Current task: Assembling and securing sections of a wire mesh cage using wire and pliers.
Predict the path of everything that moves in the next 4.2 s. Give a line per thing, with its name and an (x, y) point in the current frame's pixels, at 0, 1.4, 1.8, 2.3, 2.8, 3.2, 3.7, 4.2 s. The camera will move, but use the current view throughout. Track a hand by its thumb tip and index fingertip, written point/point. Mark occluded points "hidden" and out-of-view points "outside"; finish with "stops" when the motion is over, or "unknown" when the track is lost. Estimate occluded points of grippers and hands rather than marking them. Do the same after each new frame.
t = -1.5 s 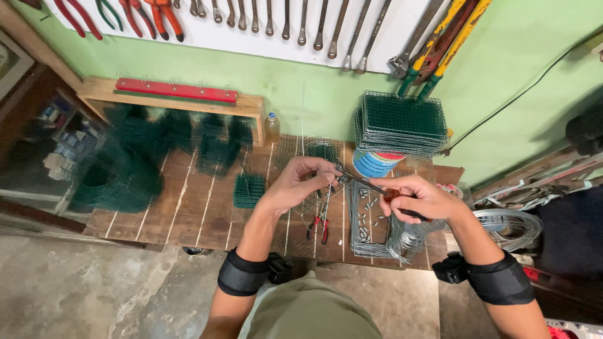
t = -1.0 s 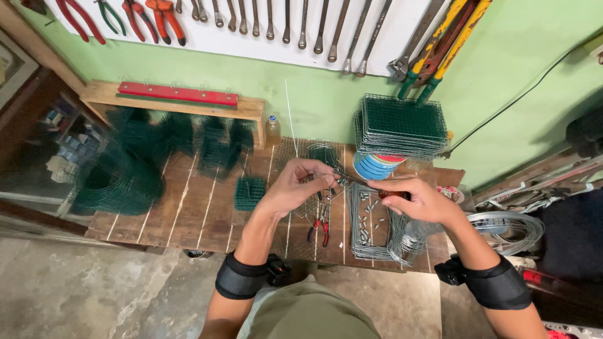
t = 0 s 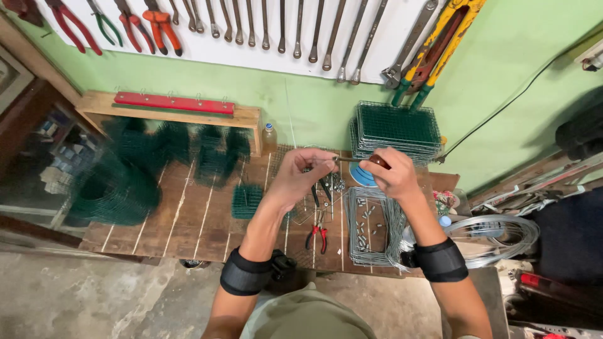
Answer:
orange and black handled screwdriver: (372, 161) (374, 193) (378, 193) (377, 193) (379, 194) (378, 191) (381, 190) (374, 183)
long bent silver wire: (296, 155) (276, 161) (287, 158) (291, 159) (291, 159) (287, 159) (292, 161) (294, 162)
left hand: (332, 166)/(336, 160) (319, 166)/(320, 152) (324, 166)/(326, 155) (325, 169)/(330, 160) (321, 168)/(326, 159) (321, 168)/(325, 159) (329, 177)/(333, 170) (329, 173)/(330, 168)
right hand: (371, 169)/(361, 163) (378, 192)/(356, 189) (383, 194)/(363, 189) (383, 196)/(363, 185) (385, 201)/(366, 184) (377, 200)/(367, 178) (383, 202)/(365, 180) (373, 191)/(360, 175)

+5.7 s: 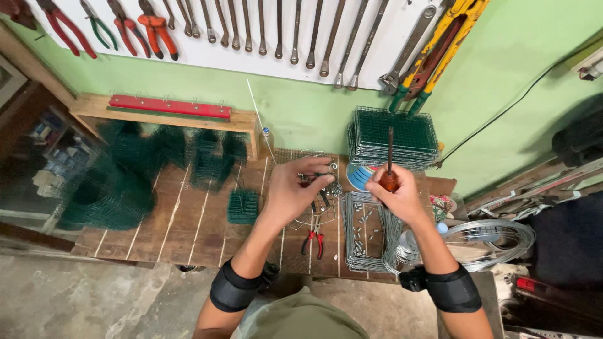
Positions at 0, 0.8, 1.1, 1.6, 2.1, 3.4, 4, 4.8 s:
orange and black handled screwdriver: (389, 173) (350, 145) (328, 202) (324, 210) (306, 231) stops
red-handled needle-nose pliers: (314, 234) (314, 234) (314, 234) (314, 234) (309, 242) (216, 168) (179, 177) (200, 189)
long bent silver wire: (280, 168) (289, 170) (284, 169) (273, 163) (249, 165) (245, 175) stops
left hand: (330, 178)/(327, 159) (305, 184)/(304, 172) (296, 182)/(293, 160) (296, 187)/(283, 156) (279, 190)/(268, 161) (268, 201)/(266, 172) (258, 206)/(256, 173) (257, 205)/(256, 174)
right hand: (368, 185)/(378, 183) (336, 171)/(347, 170) (327, 212)/(326, 206) (315, 232)/(326, 216) (308, 251)/(322, 228) (300, 207)/(292, 190) (290, 205)/(290, 205) (285, 205)/(290, 203)

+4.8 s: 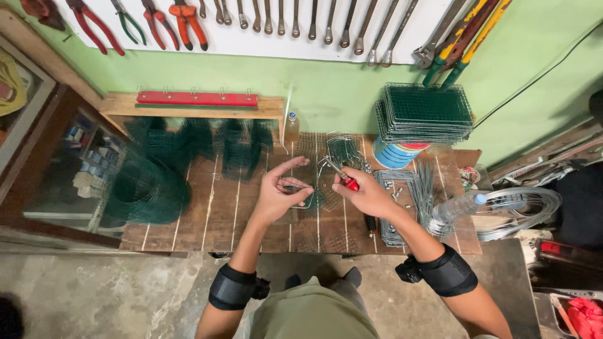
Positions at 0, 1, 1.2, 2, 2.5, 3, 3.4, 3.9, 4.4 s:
red-handled needle-nose pliers: (347, 180) (362, 173) (355, 171) (345, 219) (345, 187) stops
left hand: (309, 190)/(304, 158) (315, 198)/(310, 169) (311, 191)/(297, 158) (280, 182)/(281, 162) (311, 194)/(304, 166) (315, 193)/(307, 166) stops
right hand: (333, 188)/(338, 186) (333, 173)/(354, 176) (338, 166)/(343, 168) (349, 208)/(343, 213) (339, 197)/(334, 177) (343, 195)/(340, 169) (340, 197)/(342, 172) (333, 195)/(335, 188) (337, 192)/(343, 177)

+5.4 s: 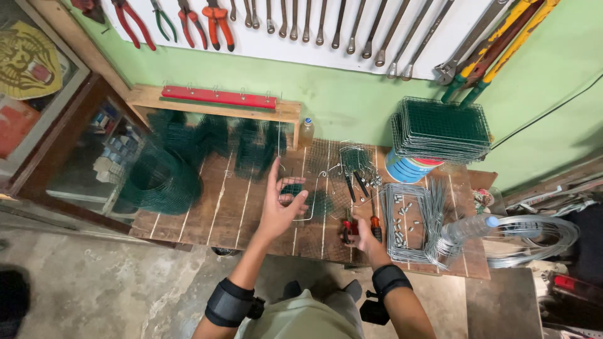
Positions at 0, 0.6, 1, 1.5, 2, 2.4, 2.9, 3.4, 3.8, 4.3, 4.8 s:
orange and black handled screwdriver: (374, 219) (374, 219) (370, 218) (371, 216) (371, 218) (342, 195) (324, 201) (312, 205) (312, 204) (318, 204) (325, 204)
long bent silver wire: (282, 174) (283, 177) (290, 178) (295, 182) stops
left hand: (303, 193)/(275, 159) (298, 196)/(282, 172) (303, 197)/(283, 165) (311, 205)/(288, 164) (308, 206)/(287, 164) (310, 207)/(293, 165) (305, 211)/(290, 167) (303, 211)/(288, 167) (302, 210)/(288, 166) (304, 213)/(291, 169) (306, 212)/(294, 173)
right hand: (353, 214)/(345, 223) (363, 237)/(372, 226) (360, 244)/(370, 226) (362, 243)/(370, 230) (367, 232)/(376, 230) (368, 217)/(370, 198) (355, 215)/(353, 191) (358, 206)/(348, 194) (359, 205)/(347, 195) (364, 203)/(349, 197) (364, 203)/(351, 194)

